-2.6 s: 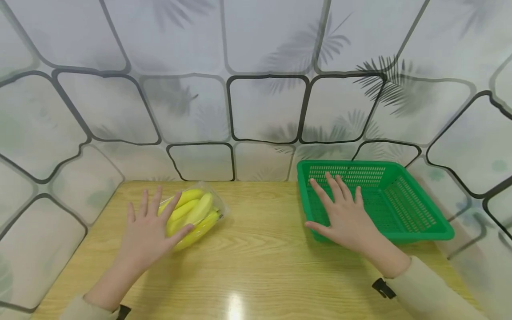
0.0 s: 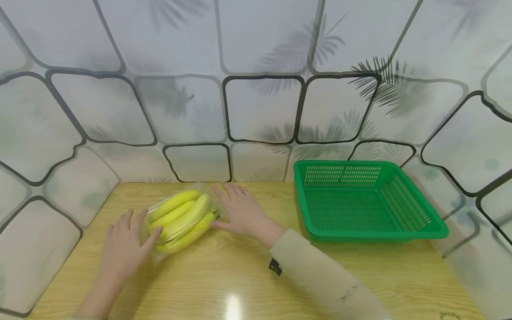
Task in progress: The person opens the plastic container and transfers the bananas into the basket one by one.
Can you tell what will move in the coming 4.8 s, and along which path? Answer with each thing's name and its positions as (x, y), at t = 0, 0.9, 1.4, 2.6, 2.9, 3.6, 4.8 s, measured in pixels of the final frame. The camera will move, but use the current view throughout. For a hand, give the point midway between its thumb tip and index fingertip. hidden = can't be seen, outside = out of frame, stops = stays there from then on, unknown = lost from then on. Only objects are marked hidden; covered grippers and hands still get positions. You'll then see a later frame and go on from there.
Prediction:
clear plastic clamshell container of bananas: (182, 220) (183, 219) (184, 220) (201, 218) (205, 219) (216, 221) (235, 226)
left hand: (154, 217) (157, 220) (160, 221) (178, 216) (183, 217) (193, 217) (213, 221)
right hand: (211, 204) (212, 209) (213, 210) (227, 211) (232, 213) (244, 220) (264, 233)

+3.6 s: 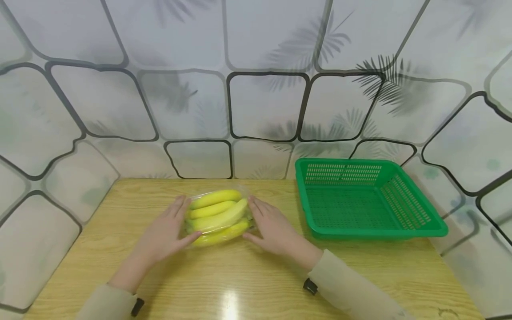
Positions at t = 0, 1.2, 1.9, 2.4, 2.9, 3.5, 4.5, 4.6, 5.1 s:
clear plastic clamshell container of bananas: (218, 218) (238, 223) (246, 228) (251, 231) (255, 234) stops
left hand: (195, 214) (215, 218) (223, 220) (227, 223) (231, 227) (232, 228) (249, 238) (252, 240) (268, 247)
right hand: (246, 217) (266, 231) (274, 237) (279, 242) (283, 246) (286, 248) (298, 249) (300, 248) (306, 250)

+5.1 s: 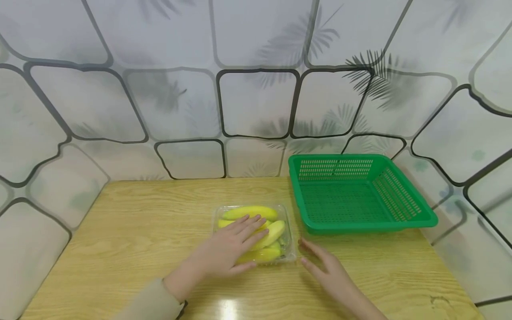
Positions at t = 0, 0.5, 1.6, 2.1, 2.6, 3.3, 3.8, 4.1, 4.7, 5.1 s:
left hand: (263, 246) (279, 249) (291, 252) stops
right hand: (301, 246) (301, 248) (297, 253) (300, 254) (297, 257) stops

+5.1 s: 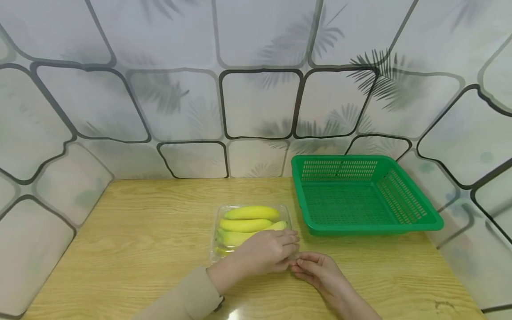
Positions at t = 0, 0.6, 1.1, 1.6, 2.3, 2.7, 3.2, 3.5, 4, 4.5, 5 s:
left hand: (297, 253) (296, 255) (291, 249) (282, 248) (257, 243) (242, 239) (225, 242) (223, 243) (222, 246) (214, 246) (217, 250)
right hand: (296, 260) (295, 262) (295, 269) (292, 271) (269, 275) (254, 277) (237, 278) (231, 279) (229, 275) (226, 271) (222, 270)

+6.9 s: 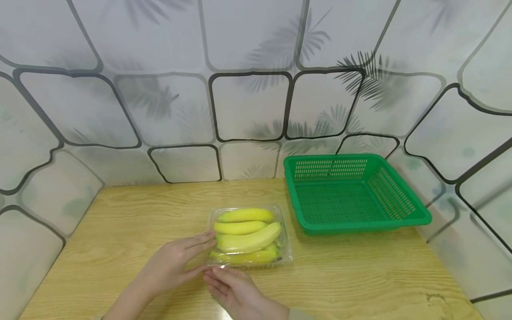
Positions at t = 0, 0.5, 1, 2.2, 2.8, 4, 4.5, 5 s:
left hand: (213, 254) (213, 254) (213, 255) (214, 254) (213, 254) (211, 247) (209, 237) (207, 218)

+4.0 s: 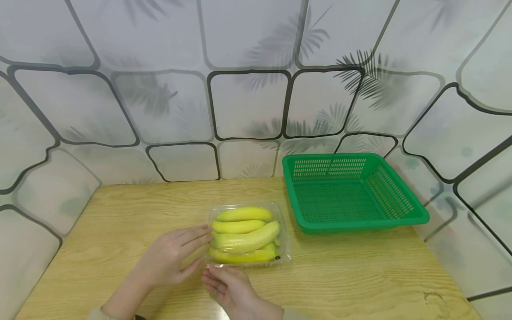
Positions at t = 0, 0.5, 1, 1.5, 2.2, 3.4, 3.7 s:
left hand: (210, 247) (207, 237) (206, 218) (205, 197) (204, 178) (204, 189) (204, 198)

